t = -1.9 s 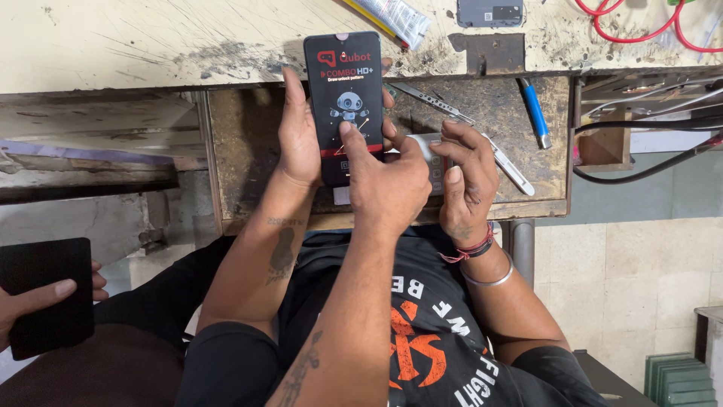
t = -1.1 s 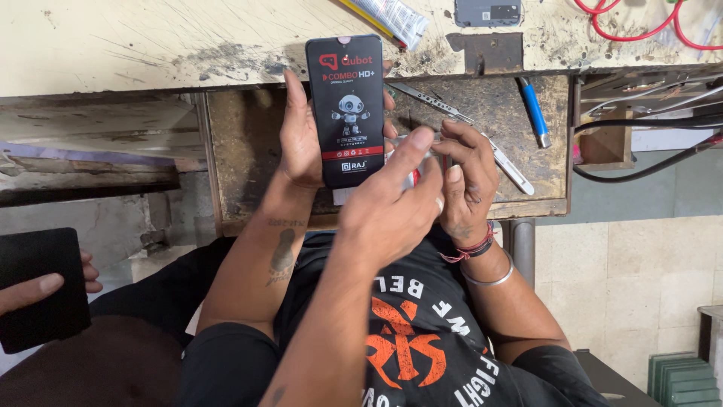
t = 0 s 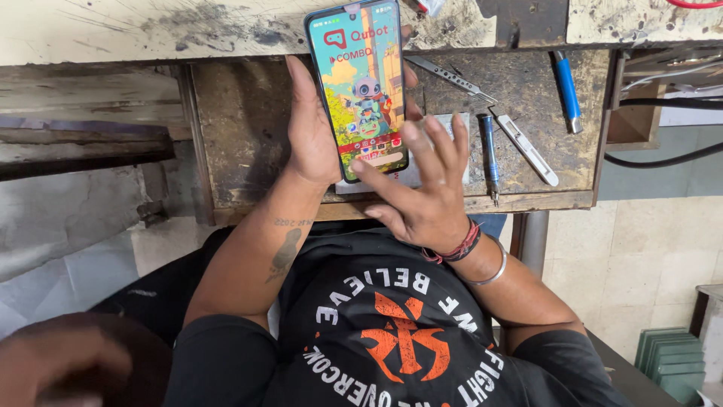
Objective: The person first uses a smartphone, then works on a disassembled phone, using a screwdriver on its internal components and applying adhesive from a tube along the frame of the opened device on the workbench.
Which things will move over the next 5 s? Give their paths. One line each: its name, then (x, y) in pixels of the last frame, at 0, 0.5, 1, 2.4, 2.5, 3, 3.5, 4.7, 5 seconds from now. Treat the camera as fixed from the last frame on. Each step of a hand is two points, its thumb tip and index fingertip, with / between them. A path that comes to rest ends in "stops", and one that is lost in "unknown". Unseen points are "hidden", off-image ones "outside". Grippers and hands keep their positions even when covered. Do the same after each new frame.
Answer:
blue smartphone with open back: (358, 90) (364, 91) (361, 91) (373, 99) (374, 98) (373, 93) stops
left hand: (279, 61)/(392, 41) (287, 60)/(398, 45) (284, 64)/(395, 45) (299, 62)/(403, 52) (300, 62)/(402, 54) (298, 57)/(403, 49) (302, 56)/(400, 47) (305, 54)/(407, 55) (306, 57)/(398, 44)
right hand: (370, 202)/(368, 158) (373, 206)/(369, 158) (383, 188)/(389, 138) (374, 200)/(368, 159) (378, 204)/(370, 168) (379, 211)/(377, 167) (374, 196)/(370, 151) (380, 165)/(375, 109) (363, 158)/(359, 105)

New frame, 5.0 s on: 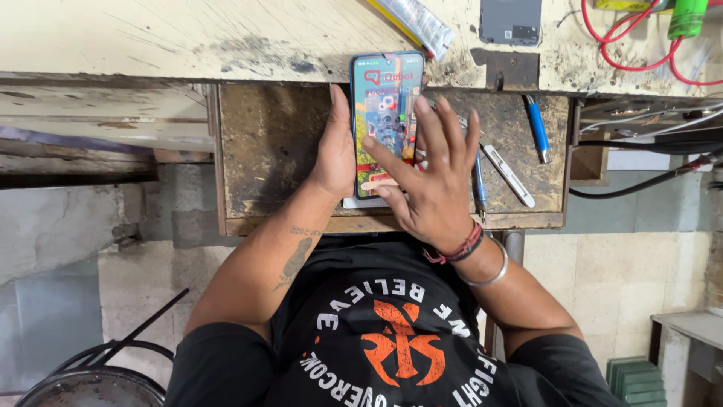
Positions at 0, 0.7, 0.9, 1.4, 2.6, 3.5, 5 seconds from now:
blue smartphone with open back: (385, 124) (387, 127) (385, 124) (384, 123) (376, 112) (370, 111) (378, 118)
left hand: (328, 93)/(404, 87) (331, 89)/(403, 81) (331, 89)/(402, 80) (331, 85)/(400, 79) (310, 84)/(397, 73) (301, 84)/(398, 66) (317, 89)/(395, 81)
right hand: (377, 178)/(373, 134) (382, 131)/(383, 79) (394, 123)/(400, 72) (395, 111)/(404, 58) (367, 199)/(363, 157) (383, 220)/(378, 184) (404, 115)/(410, 64)

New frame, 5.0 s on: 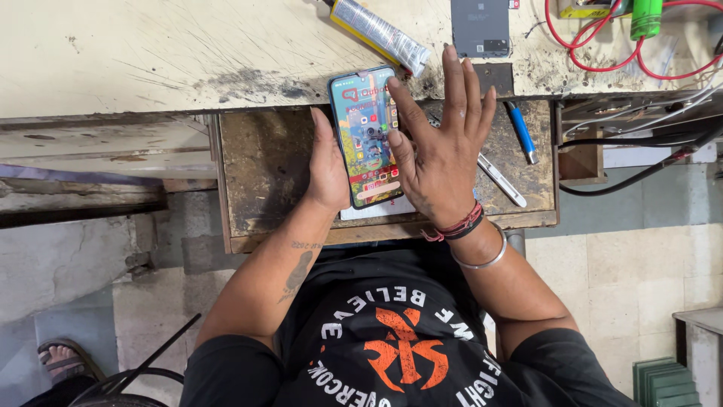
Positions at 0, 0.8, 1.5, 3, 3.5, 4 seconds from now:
right hand: (391, 131)/(392, 85) (371, 173)/(372, 128) (369, 217)/(362, 179) (391, 235)/(385, 201) (391, 233)/(386, 201) (430, 223)/(428, 194)

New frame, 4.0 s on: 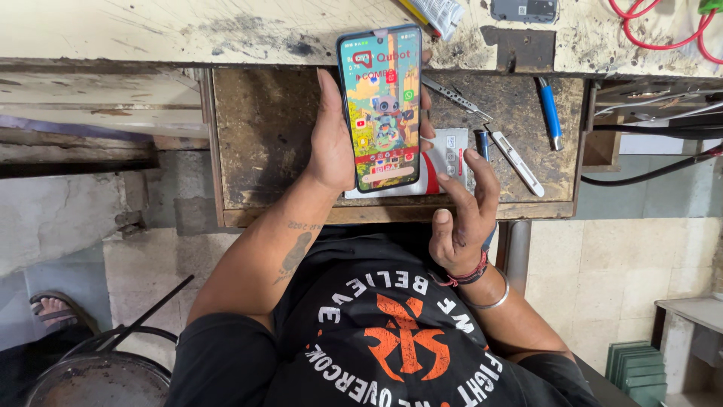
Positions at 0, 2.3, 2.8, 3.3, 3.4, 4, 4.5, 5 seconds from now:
blue smartphone with open back: (381, 107) (408, 153) (395, 178) (407, 151) (405, 150) (396, 142) (388, 199) (383, 250)
green-handled electric tool with red cord: (712, 5) (712, 5) (712, 5) (712, 5) (712, 5) outside (554, 188) (540, 214)
left hand: (312, 73)/(416, 65) (400, 164)/(443, 165) (399, 183)/(430, 194) (407, 159)/(448, 154) (409, 155)/(452, 144) (398, 144)/(452, 116) (393, 194)/(423, 167) (386, 233)/(409, 223)

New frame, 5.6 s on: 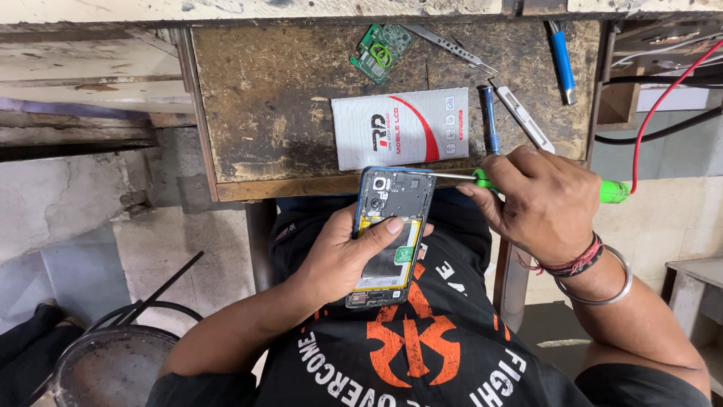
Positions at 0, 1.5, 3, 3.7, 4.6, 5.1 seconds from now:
green-handled electric tool with red cord: (544, 184) (531, 191) (534, 187) (534, 193) stops
left hand: (396, 221)/(416, 207) (405, 228)/(424, 219) stops
right hand: (462, 187)/(488, 168) (445, 193)/(476, 175) (452, 191)/(483, 176) (443, 202)/(478, 187) stops

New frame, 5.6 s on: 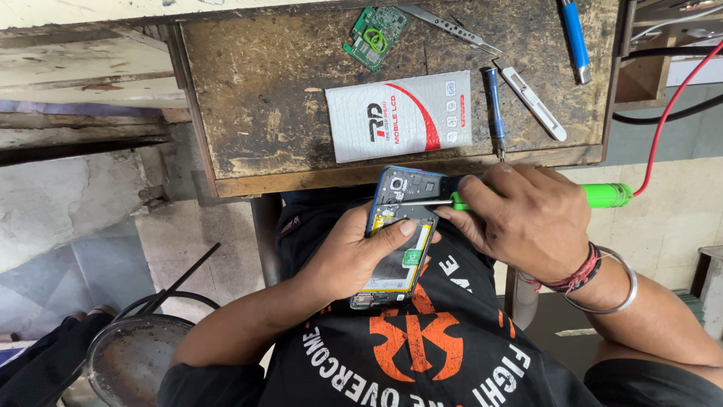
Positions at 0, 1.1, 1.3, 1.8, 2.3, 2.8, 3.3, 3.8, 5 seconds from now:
blue smartphone with open back: (398, 237) (398, 239) (397, 238) (393, 238) (388, 237) (388, 239) (390, 240) (392, 239) (373, 184)
green-handled electric tool with red cord: (537, 198) (544, 191) (542, 194) (550, 196) (555, 200) (555, 192) (545, 188) (541, 185) (490, 187)
left hand: (409, 224)/(429, 213) (410, 224)/(426, 215) (407, 223)/(425, 214) (400, 221)/(418, 211) (394, 220)/(413, 209) (394, 222)/(414, 212) (398, 222)/(414, 213) (401, 223)/(418, 213) (370, 184)/(386, 146)
right hand: (442, 210)/(474, 192) (451, 189)/(486, 179) (452, 189)/(489, 182) (469, 190)/(498, 181) (477, 192)/(504, 181) (470, 190)/(498, 174) (457, 188)/(492, 177) (451, 187)/(485, 174) (452, 199)/(467, 168)

